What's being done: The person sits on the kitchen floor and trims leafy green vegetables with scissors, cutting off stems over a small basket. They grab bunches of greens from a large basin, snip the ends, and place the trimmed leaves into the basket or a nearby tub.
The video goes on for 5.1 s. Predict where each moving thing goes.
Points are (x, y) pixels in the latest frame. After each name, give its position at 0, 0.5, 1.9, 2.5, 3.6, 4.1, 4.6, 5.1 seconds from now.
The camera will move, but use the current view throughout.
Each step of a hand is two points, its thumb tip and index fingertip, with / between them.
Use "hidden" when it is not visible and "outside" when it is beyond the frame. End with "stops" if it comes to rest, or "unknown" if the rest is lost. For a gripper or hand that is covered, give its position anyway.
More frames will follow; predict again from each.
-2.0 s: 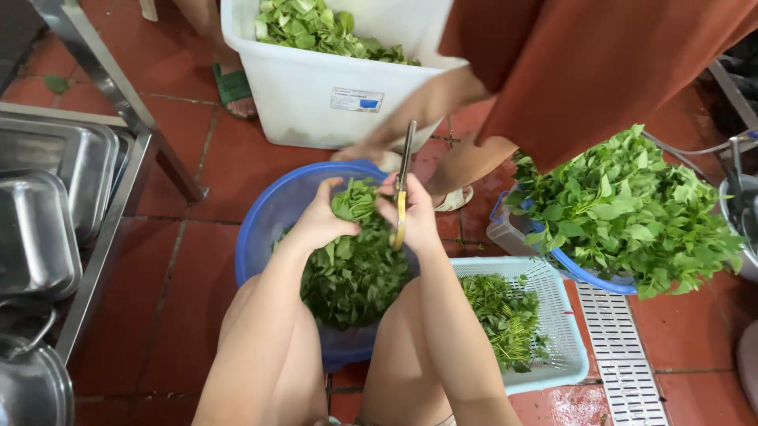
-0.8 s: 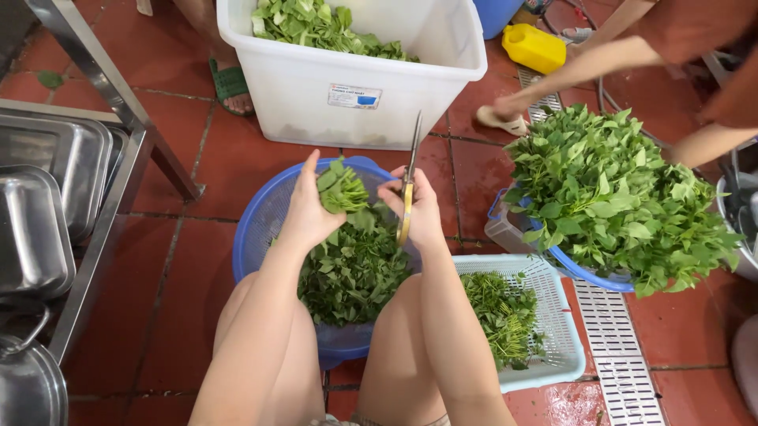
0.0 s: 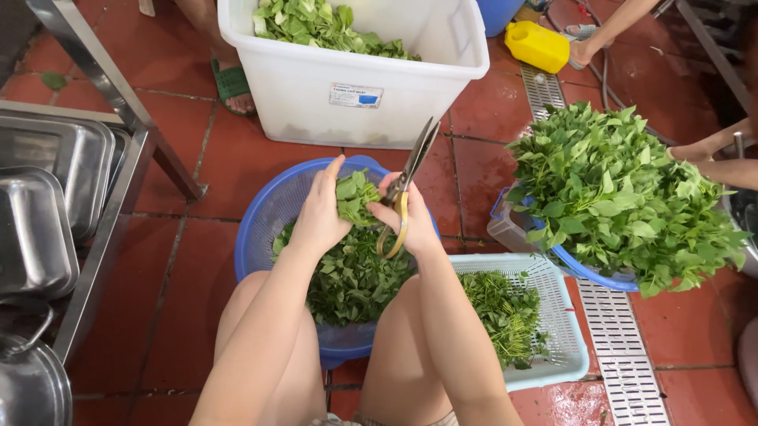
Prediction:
yellow-handled scissors: (402, 189) (416, 191) (422, 188) (421, 190) (387, 193) (409, 187) (370, 239) (485, 277)
small bunch of leafy greens: (355, 198) (344, 184) (337, 189) (355, 196) (360, 202) (354, 196) (335, 186) (474, 237)
left hand: (354, 212)/(340, 155) (351, 203)/(331, 159) (344, 216)/(327, 183) (356, 224)/(337, 179) (345, 224)/(345, 165) (362, 219)/(354, 194) (345, 209)/(345, 196) (468, 264)/(465, 243)
right hand: (369, 209)/(382, 188) (388, 195)/(401, 185) (394, 189)/(409, 179) (390, 187)/(409, 177) (364, 206)/(380, 186) (384, 197)/(398, 172) (345, 267)/(358, 214) (468, 285)/(468, 279)

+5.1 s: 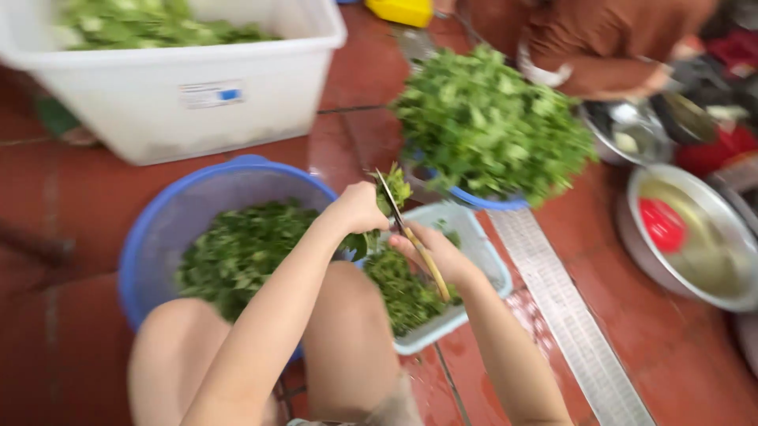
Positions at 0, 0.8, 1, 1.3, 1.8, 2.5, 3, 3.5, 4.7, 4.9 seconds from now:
yellow-handled scissors: (405, 230) (385, 181) (284, 177) (252, 177) (276, 159) (266, 167) (276, 158) (287, 144) (272, 166) (281, 171)
small bunch of leafy greens: (388, 195) (366, 174) (275, 183) (238, 190) (260, 185) (241, 180) (237, 176) (228, 177) (202, 171) (207, 168)
left hand: (389, 222)/(383, 204) (367, 195)/(351, 151) (289, 213)/(258, 139) (266, 227)/(223, 151) (268, 209)/(249, 170) (257, 201)/(207, 155) (253, 198)/(247, 167) (249, 184)/(253, 173) (223, 180)/(230, 174) (229, 179)/(230, 176)
right hand: (390, 242)/(392, 236) (362, 196)/(369, 170) (271, 204)/(269, 164) (239, 215)/(237, 186) (260, 182)/(264, 156) (248, 185)/(253, 154) (256, 176)/(262, 150) (270, 164)/(274, 140) (256, 187)/(265, 163) (269, 195)/(269, 167)

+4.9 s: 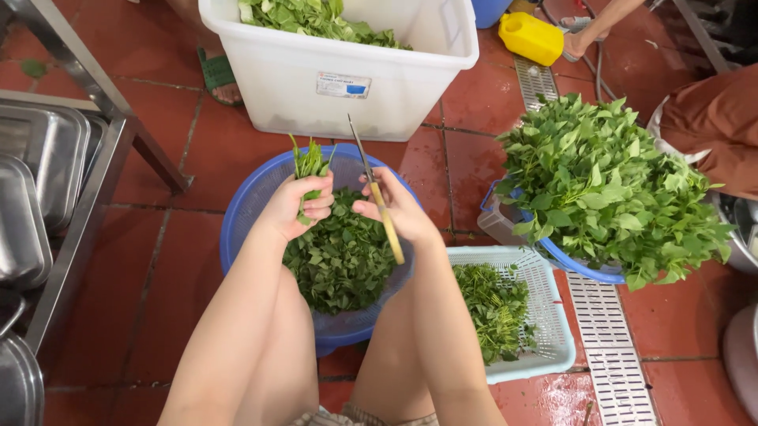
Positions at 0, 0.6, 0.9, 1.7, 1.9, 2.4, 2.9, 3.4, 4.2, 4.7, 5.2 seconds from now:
yellow-handled scissors: (373, 186) (465, 259) (519, 342) (515, 222) (447, 174) (419, 185) (402, 188) (396, 194) (396, 196) (419, 186) (417, 187)
small bunch of leafy greens: (310, 167) (447, 216) (490, 309) (396, 179) (364, 173) (360, 172) (348, 165) (348, 167) (353, 170) hidden hidden
left hand: (326, 182)/(327, 179) (445, 244)/(448, 241) (504, 319)/(498, 315) (417, 196)/(405, 192) (387, 186)/(376, 178) (385, 193)/(374, 176) (375, 181)/(362, 167) (375, 182)/(362, 170) (360, 164)/(362, 156) (325, 143)/(347, 125) (339, 150)/(354, 141)
right hand: (356, 206)/(363, 178) (441, 281)/(446, 226) (503, 342)/(506, 352) (494, 232)/(492, 223) (426, 185)/(429, 175) (406, 196)/(410, 188) (391, 200)/(398, 194) (385, 210)/(393, 199) (385, 212)/(395, 202) (404, 198)/(413, 188) (402, 199)/(411, 189)

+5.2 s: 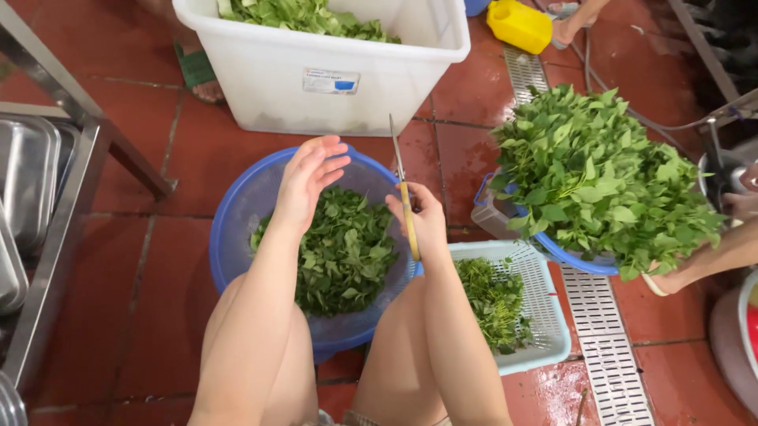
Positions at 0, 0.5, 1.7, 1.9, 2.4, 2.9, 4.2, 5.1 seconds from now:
yellow-handled scissors: (403, 186) (399, 185) (395, 186) (414, 180) (520, 209) (570, 272) (650, 208) (469, 185)
large bunch of leafy greens: hidden hidden hidden hidden hidden hidden (619, 200) (383, 171)
left hand: (318, 151)/(334, 140) (331, 152)/(343, 145) (334, 156)/(344, 145) (335, 156)/(344, 146) (347, 158)/(355, 150) (354, 165)/(362, 155) (356, 166)/(362, 159) (350, 165)/(348, 149)
right hand: (388, 199)/(397, 188) (385, 198)/(393, 188) (382, 200)/(394, 190) (395, 192)/(405, 182) (495, 210)/(505, 201) (550, 266)/(560, 272) (624, 196)/(649, 199) (446, 202)/(457, 177)

